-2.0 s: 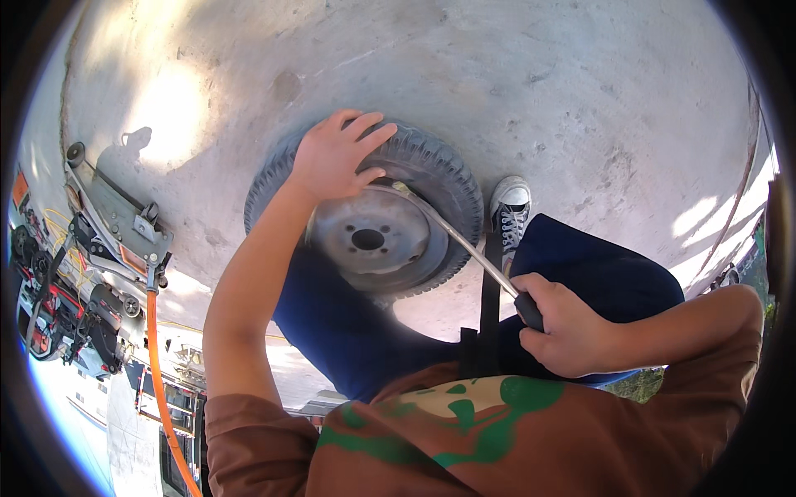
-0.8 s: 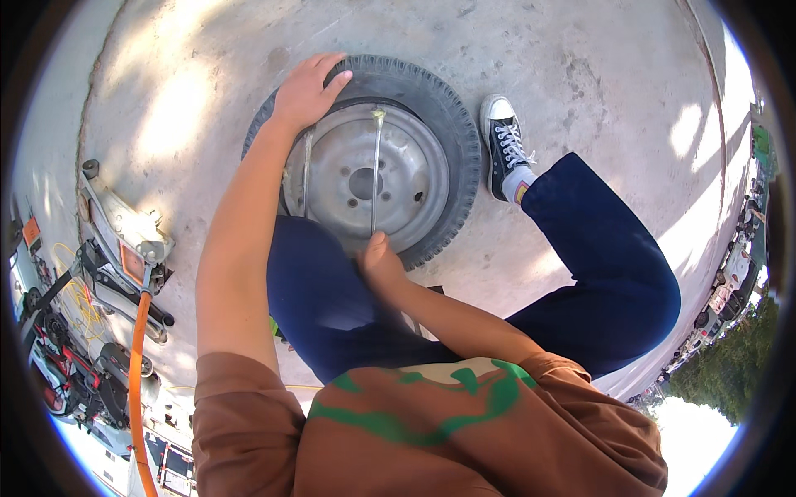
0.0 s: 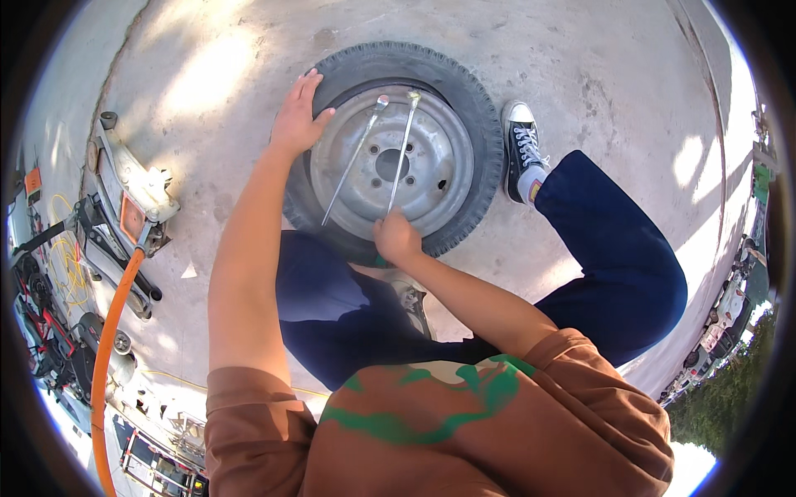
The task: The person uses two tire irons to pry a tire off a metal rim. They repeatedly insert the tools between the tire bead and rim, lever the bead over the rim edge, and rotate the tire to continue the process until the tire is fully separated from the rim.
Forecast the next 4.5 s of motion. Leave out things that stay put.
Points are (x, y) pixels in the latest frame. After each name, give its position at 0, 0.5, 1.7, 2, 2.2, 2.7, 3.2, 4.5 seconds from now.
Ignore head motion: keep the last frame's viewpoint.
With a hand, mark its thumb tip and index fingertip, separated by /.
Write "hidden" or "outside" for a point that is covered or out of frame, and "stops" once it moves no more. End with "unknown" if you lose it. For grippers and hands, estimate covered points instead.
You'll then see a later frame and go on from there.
tire iron with green and black handle: (400, 170) (450, 172) (376, 165) (377, 163) (375, 164) (416, 172) (487, 131) (557, 154)
left hand: (333, 111)/(320, 76) (344, 117)/(304, 73) (365, 206)/(352, 215) (363, 208)/(351, 217) (365, 218)/(357, 221) (424, 220)/(421, 230) (533, 165)/(527, 168) (463, 112)/(482, 84)
right hand: (381, 220)/(394, 218) (442, 219)/(457, 212) (428, 93)/(454, 47) (429, 91)/(452, 53) (426, 92)/(448, 56) (427, 87)/(451, 53) (434, 84)/(456, 54) (598, 177)/(574, 158)

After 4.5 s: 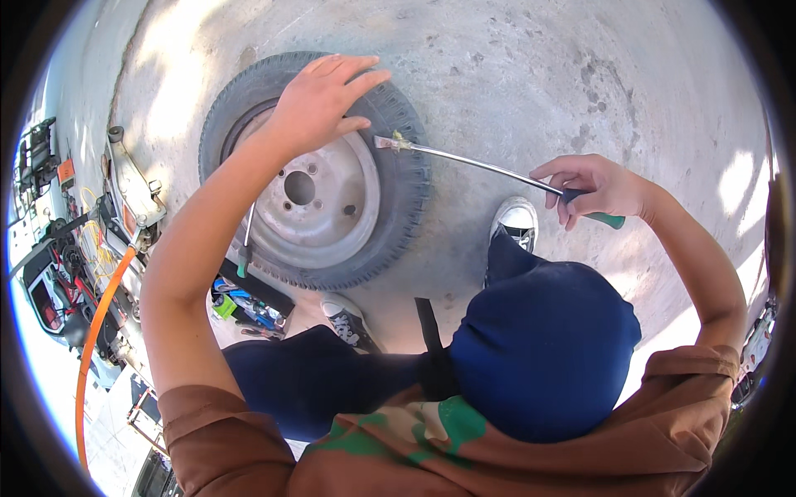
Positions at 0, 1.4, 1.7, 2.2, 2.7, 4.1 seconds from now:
black tire on a silver metal rim: (302, 183) (302, 183) (302, 183) (310, 186) (363, 165) (371, 88)
tire iron with green and black handle: (504, 171) (429, 105) (434, 112) (436, 105) (425, 51) (511, 52)
tire iron with green and black handle: (251, 214) (204, 222) (202, 208) (212, 195) (223, 180) (223, 180)
left hand: (362, 125)/(380, 84) (226, 242)/(224, 247) (205, 214)/(207, 222) (217, 223)/(232, 232) (336, 124)/(335, 97) (380, 103)/(401, 63)
right hand: (572, 209)/(535, 177) (434, 174)/(446, 171) (431, 174)/(442, 173) (425, 158)/(438, 158) (468, 98)/(473, 94) (593, 42)/(562, 42)

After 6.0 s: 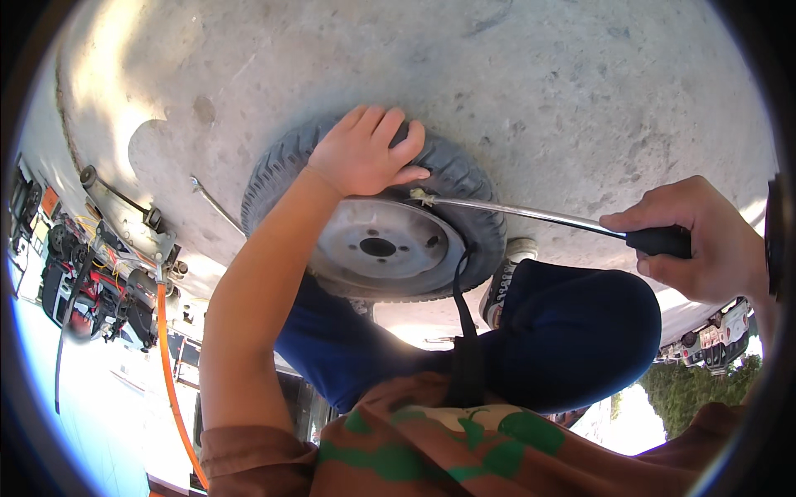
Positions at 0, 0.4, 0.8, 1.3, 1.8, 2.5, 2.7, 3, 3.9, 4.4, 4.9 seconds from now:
tire iron with green and black handle: (547, 217) (540, 236) (547, 172) (499, 225) (456, 326) (426, 352) (433, 359) (421, 377) (428, 344) (427, 333) (426, 282)
left hand: (419, 167)/(416, 126) (419, 167)/(417, 127) (424, 166)/(419, 128) (419, 159)/(417, 127) (417, 137)/(415, 110) (319, 164)/(278, 117) (325, 159)/(291, 108) (329, 153)/(299, 103) (419, 199)/(404, 206) (421, 201)/(408, 205) (418, 194)/(407, 189)
right hand: (653, 260)/(619, 230) (642, 301)/(604, 251) (664, 198)/(623, 166) (610, 294)/(564, 239) (505, 380)/(511, 353) (461, 369)/(476, 347) (485, 383)/(495, 362) (487, 399)/(493, 398) (495, 418)/(505, 397) (455, 411)/(472, 382) (429, 342)/(444, 328)

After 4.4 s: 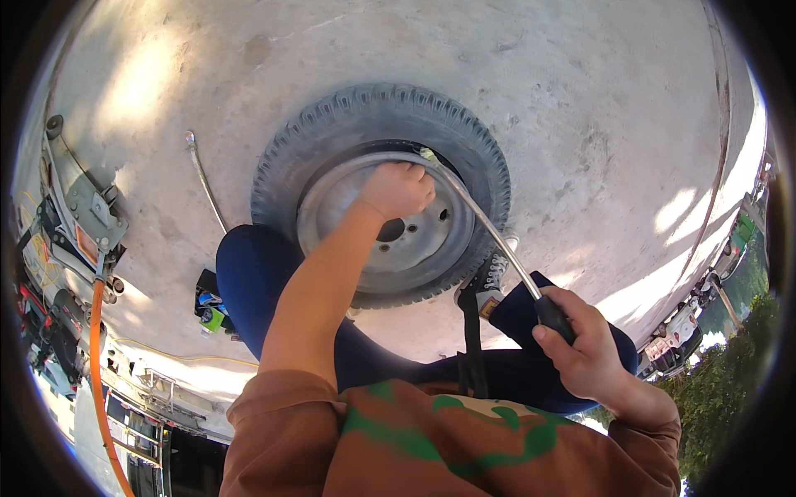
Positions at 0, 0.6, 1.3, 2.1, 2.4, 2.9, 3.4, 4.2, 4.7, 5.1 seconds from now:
tire iron with green and black handle: (500, 241) (444, 250) (379, 206) (352, 207) (347, 202) (342, 196) (347, 213) stops
tire iron with green and black handle: (215, 209) (215, 209) (215, 209) (221, 203) (191, 239) (418, 289) (557, 220) (560, 242) (579, 221) (576, 210)
left hand: (427, 186)/(415, 189) (423, 180)/(411, 178) (369, 228)/(356, 229) (249, 215)/(230, 216) (202, 226)/(211, 233) (407, 256)/(393, 257) (555, 234)/(536, 234) (441, 172)/(486, 149) (450, 180)/(488, 158) (456, 178)/(489, 160)
right hand: (536, 332)/(539, 298) (442, 330)/(458, 307) (345, 265)/(362, 255) (313, 224)/(335, 250) (307, 223)/(320, 243) (313, 226)/(314, 236) (529, 275)/(541, 244) (580, 274)/(573, 256) (601, 248)/(599, 232) (599, 236)/(594, 223)

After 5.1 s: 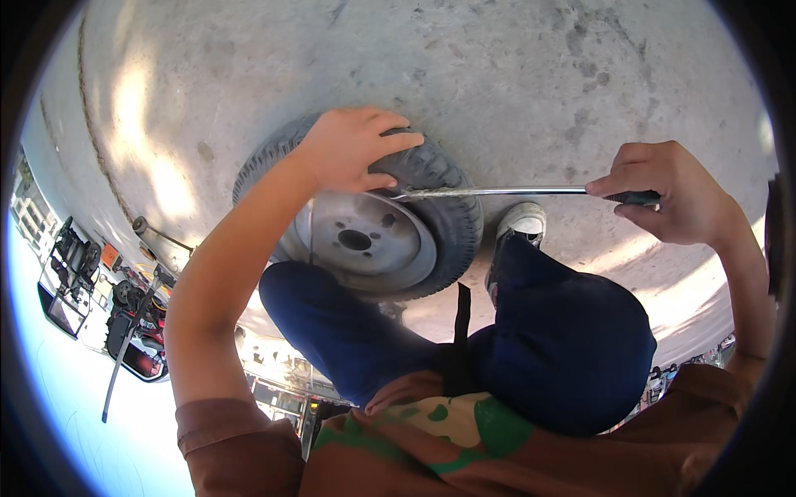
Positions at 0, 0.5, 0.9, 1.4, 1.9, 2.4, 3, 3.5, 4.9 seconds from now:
black tire on a silver metal rim: (357, 229) (357, 228) (356, 229) (357, 229) (356, 229) (357, 231) (370, 173) (375, 174) (365, 208)
tire iron with green and black handle: (529, 190) (510, 186) (479, 267) (439, 310) (426, 304) (381, 250) (367, 242) (305, 207) (452, 250)
left hand: (387, 178)/(421, 138) (391, 177)/(424, 141) (392, 177)/(422, 138) (400, 171)/(423, 127) (410, 165)/(427, 120) (290, 130)/(289, 92) (260, 202)/(250, 186) (263, 207)/(255, 192) (420, 239)/(412, 221)
right hand: (627, 213)/(600, 195) (614, 220)/(579, 195) (541, 364)/(532, 322) (447, 387)/(457, 362) (426, 359)/(440, 341) (350, 287)/(368, 285) (337, 262)/(360, 259) (248, 215)/(270, 216) (460, 268)/(466, 266)

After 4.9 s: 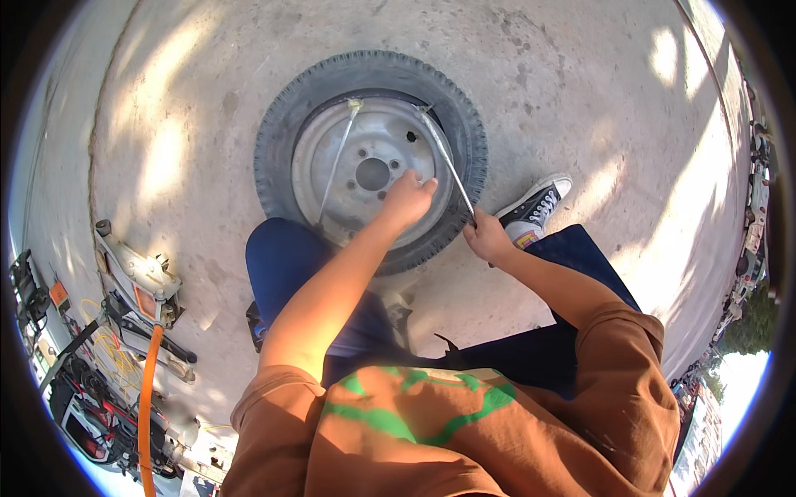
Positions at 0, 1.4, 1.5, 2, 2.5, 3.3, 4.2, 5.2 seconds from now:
black tire on a silver metal rim: (372, 169) (348, 173) (347, 175) (358, 194) (374, 195) (381, 194) (438, 178) (455, 141)
tire iron with green and black handle: (460, 185) (553, 184) (558, 193) (551, 180) (561, 168) (505, 129) (560, 174) (549, 114)
left hand: (430, 179)/(416, 177) (266, 139)/(235, 140) (266, 138)/(235, 140) (271, 183)/(242, 193) (284, 203)/(268, 219) (300, 233)/(301, 245) (440, 112)/(458, 82) (450, 130)/(472, 107)
right hand: (466, 227)/(471, 225) (597, 226)/(579, 206) (603, 230)/(585, 215) (602, 207)/(584, 189) (601, 223)/(590, 205) (505, 165)/(502, 158) (609, 209)/(593, 189) (592, 114)/(571, 114)

